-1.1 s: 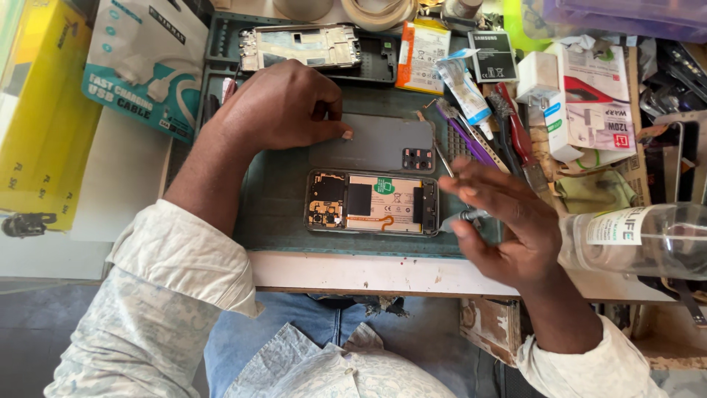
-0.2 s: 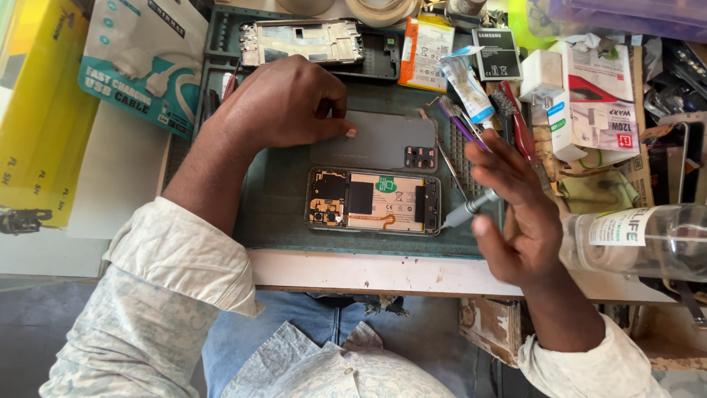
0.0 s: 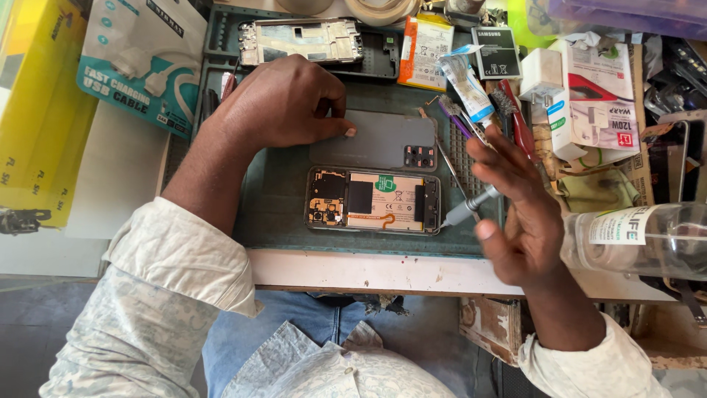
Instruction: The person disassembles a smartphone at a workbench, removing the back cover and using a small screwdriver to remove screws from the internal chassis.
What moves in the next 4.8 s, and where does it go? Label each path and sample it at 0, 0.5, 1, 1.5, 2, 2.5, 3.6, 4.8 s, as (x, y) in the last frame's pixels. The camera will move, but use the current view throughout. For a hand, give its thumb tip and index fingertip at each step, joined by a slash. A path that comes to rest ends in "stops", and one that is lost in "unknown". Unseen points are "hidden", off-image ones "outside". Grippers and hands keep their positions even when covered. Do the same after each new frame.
right hand: (482, 218)/(481, 168) (468, 224)/(481, 174) (469, 209)/(481, 165) (474, 204)/(477, 163) (497, 196)/(475, 165) (492, 200)/(477, 175) (478, 213)/(492, 163) (470, 217)/(479, 171)

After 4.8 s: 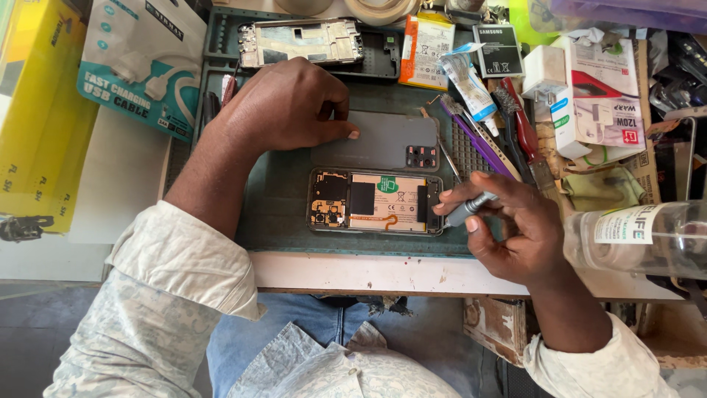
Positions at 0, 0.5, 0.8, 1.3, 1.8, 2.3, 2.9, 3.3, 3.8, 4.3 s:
small grey screwdriver: (468, 208) (481, 216) (463, 235) (437, 234) (439, 232) (440, 231) (455, 211) (403, 151) (453, 116) (521, 121)
left hand: (349, 133)/(332, 118) (350, 135)/(333, 120) (351, 134)/(333, 120) (353, 134)/(337, 119) (353, 138)/(337, 119) (354, 137)/(339, 121) (354, 134)/(337, 121) (353, 127)/(341, 113) (345, 141)/(331, 121) (315, 165)/(304, 143)
right hand: (470, 217)/(478, 171) (468, 220)/(450, 197) (448, 239)/(444, 225) (443, 250)/(454, 219) (447, 240)/(450, 221) (451, 240)/(453, 222) (455, 216)/(452, 201) (405, 160)/(415, 156) (435, 116)/(443, 121) (495, 119)/(491, 138)

